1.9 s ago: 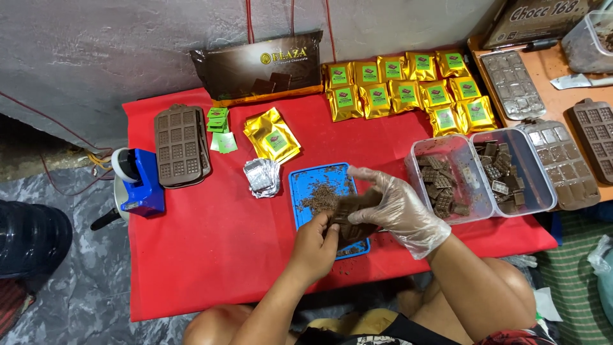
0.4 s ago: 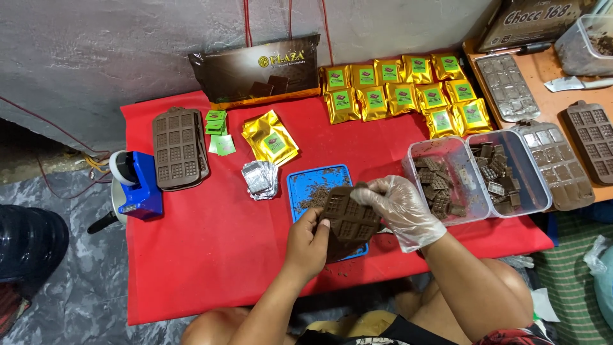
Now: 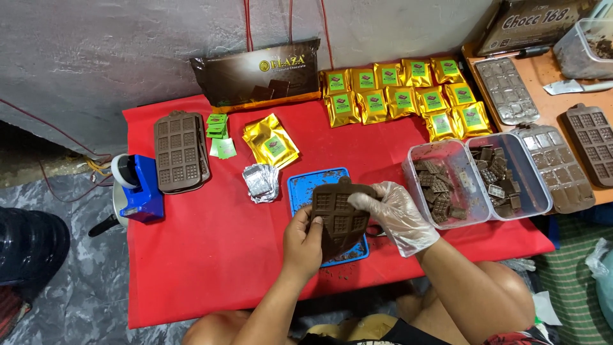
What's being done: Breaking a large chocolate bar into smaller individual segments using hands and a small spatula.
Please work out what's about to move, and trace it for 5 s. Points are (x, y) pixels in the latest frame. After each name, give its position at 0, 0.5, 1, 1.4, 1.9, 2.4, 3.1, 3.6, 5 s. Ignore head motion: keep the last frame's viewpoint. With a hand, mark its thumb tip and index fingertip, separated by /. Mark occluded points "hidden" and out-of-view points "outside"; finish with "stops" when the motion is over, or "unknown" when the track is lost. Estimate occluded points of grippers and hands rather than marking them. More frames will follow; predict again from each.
right hand: (343, 195)/(350, 196) (349, 194)/(355, 197) (347, 190)/(353, 198) (345, 196)/(354, 201) (352, 201)/(356, 203) (348, 198)/(351, 198) (340, 219)/(345, 197) (343, 213)/(347, 194) (329, 222)/(337, 211)

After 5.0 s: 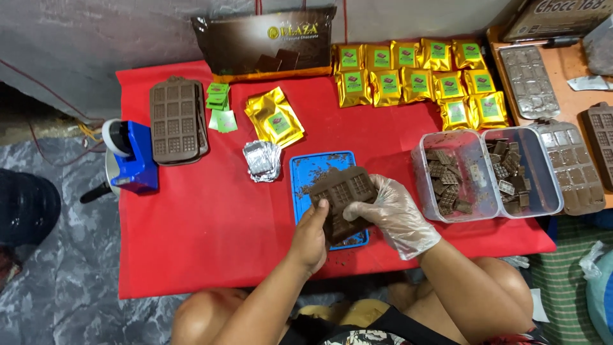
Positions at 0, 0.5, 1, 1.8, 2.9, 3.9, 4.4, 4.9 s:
brown silicone chocolate mold: (345, 202) (355, 197) (352, 191) (343, 197) (340, 197) (339, 197) (333, 191) (346, 198)
left hand: (323, 198)/(342, 194) (334, 200)/(349, 197) (333, 194)/(350, 185) (330, 200)/(342, 208) (322, 197)/(338, 195) (317, 194)/(328, 192) (306, 191)/(319, 191) (323, 199)/(336, 187)
right hand: (334, 209)/(343, 197) (366, 178)/(358, 176) (345, 222)/(346, 187) (340, 216)/(330, 199) (342, 211)/(336, 185) (324, 228)/(311, 211) (330, 209)/(381, 142) (353, 191)/(372, 151)

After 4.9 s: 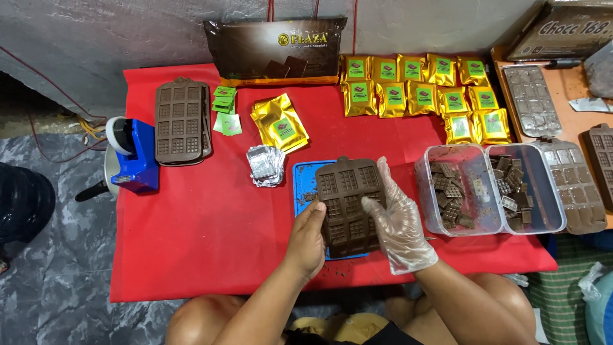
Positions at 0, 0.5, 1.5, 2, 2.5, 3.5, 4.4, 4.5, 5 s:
brown silicone chocolate mold: (351, 206) (352, 210) (347, 210) (338, 209) (339, 210) (340, 212) (351, 208) (350, 211) (334, 210)
left hand: (327, 205)/(341, 194) (328, 209)/(347, 207) (339, 206)/(343, 209) (323, 200)/(329, 205) (326, 201)/(333, 204) (326, 204)/(337, 206) (339, 213)/(346, 218) (336, 211)/(344, 221) (315, 199)/(326, 207)
right hand: (357, 199)/(378, 160) (357, 199)/(378, 163) (340, 221)/(365, 167) (327, 242)/(353, 167) (343, 218)/(359, 160) (348, 211)/(360, 161) (340, 190)/(347, 180) (333, 220)/(343, 188) (347, 221)/(354, 180)

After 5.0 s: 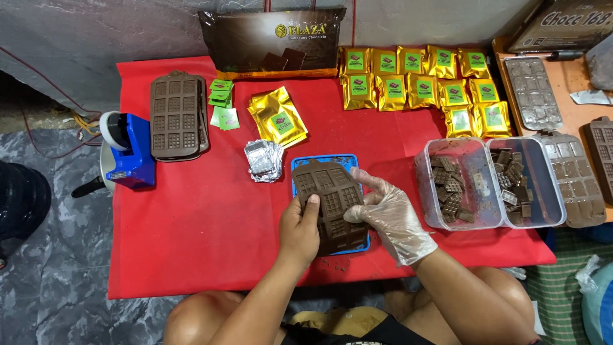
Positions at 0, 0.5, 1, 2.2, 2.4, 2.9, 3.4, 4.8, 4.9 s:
brown silicone chocolate mold: (332, 205) (339, 200) (336, 201) (338, 207) (338, 199) (331, 198) (348, 201) (331, 196) (333, 198)
left hand: (313, 194)/(324, 202) (325, 198)/(334, 206) (316, 195)/(325, 206) (318, 196)/(327, 207) (319, 196)/(330, 208) (311, 195)/(324, 200) (326, 205)/(348, 214) (313, 195)/(328, 185) (314, 194)/(332, 186)
right hand: (345, 216)/(353, 175) (334, 224)/(361, 164) (366, 198)/(359, 170) (337, 216)/(339, 183) (347, 212)/(344, 196) (336, 215)/(332, 199) (352, 197)/(366, 170) (340, 233)/(327, 213) (328, 221)/(347, 217)

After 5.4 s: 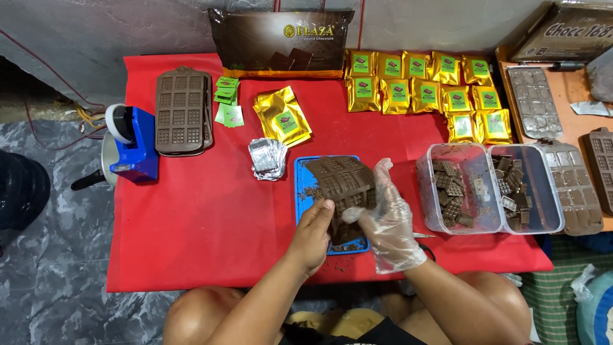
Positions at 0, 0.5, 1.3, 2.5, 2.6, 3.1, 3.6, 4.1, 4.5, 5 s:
left hand: (320, 208)/(335, 209) (326, 206)/(339, 221) (333, 209)/(348, 212) (333, 210)/(349, 219) (329, 211)/(344, 222) (329, 208)/(344, 220) (331, 205)/(342, 221) (327, 202)/(339, 215) (344, 208)/(347, 200) (340, 208)/(345, 204)
right hand: (345, 209)/(380, 159) (347, 201)/(376, 161) (351, 194)/(371, 162) (339, 205)/(370, 164) (347, 195)/(374, 163) (331, 211)/(365, 163) (326, 209)/(358, 164) (330, 210)/(358, 172) (332, 212)/(353, 177) (334, 212)/(352, 174)

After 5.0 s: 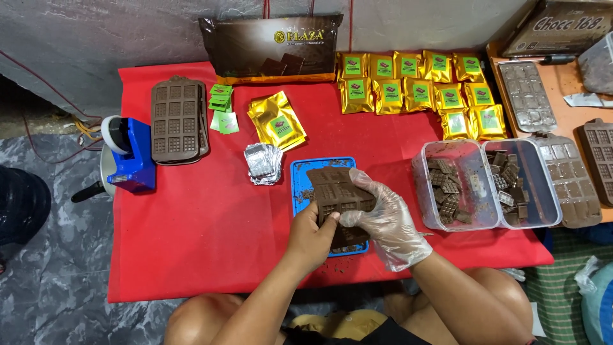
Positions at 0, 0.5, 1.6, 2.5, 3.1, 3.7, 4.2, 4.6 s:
left hand: (336, 210)/(341, 206) (335, 212)/(341, 208) (339, 218)/(346, 212) (329, 206)/(332, 199) (325, 209)/(331, 198) (332, 213)/(339, 205) (329, 211)/(337, 199) (323, 209)/(329, 196)
right hand: (330, 214)/(346, 175) (329, 216)/(342, 182) (347, 190)/(345, 185) (344, 201)/(348, 177) (330, 222)/(342, 182) (327, 222)/(342, 182) (332, 225)/(345, 180) (329, 228)/(341, 181)

